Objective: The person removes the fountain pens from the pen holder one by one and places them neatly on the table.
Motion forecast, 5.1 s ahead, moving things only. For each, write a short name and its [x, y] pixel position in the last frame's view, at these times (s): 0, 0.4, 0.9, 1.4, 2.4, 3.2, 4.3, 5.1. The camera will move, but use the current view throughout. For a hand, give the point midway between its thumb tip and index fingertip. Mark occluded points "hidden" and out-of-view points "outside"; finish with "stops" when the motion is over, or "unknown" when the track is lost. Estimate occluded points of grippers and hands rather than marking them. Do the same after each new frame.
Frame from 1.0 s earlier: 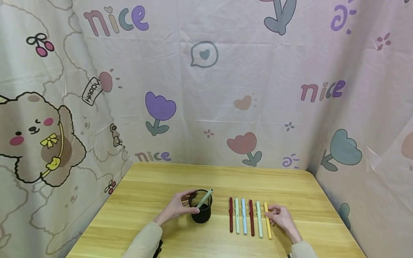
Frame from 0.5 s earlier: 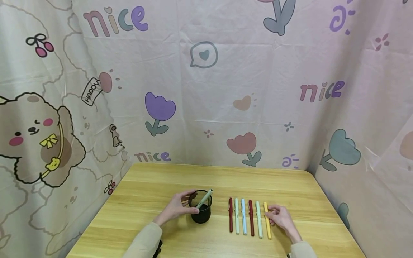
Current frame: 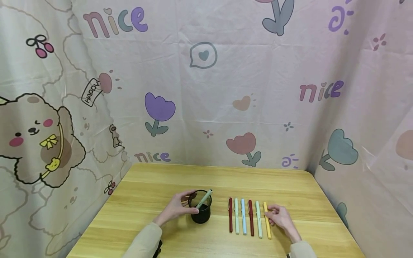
pale green fountain pen: [203, 200] [203, 200] [203, 200] [203, 200] [203, 200] [205, 200] [222, 190] [239, 194]
right hand: [263, 215] [264, 214] [259, 204] [230, 196] [204, 194] [205, 196] [228, 186] [241, 191]

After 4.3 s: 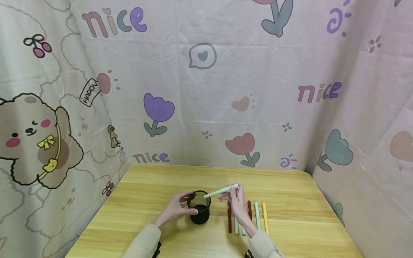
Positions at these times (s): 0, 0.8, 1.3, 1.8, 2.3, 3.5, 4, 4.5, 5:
pale green fountain pen: [221, 191] [239, 194] [257, 202] [265, 204] [275, 206] [276, 218] [275, 221] stops
right hand: [227, 187] [240, 192] [255, 197] [264, 198] [271, 202] [272, 218] stops

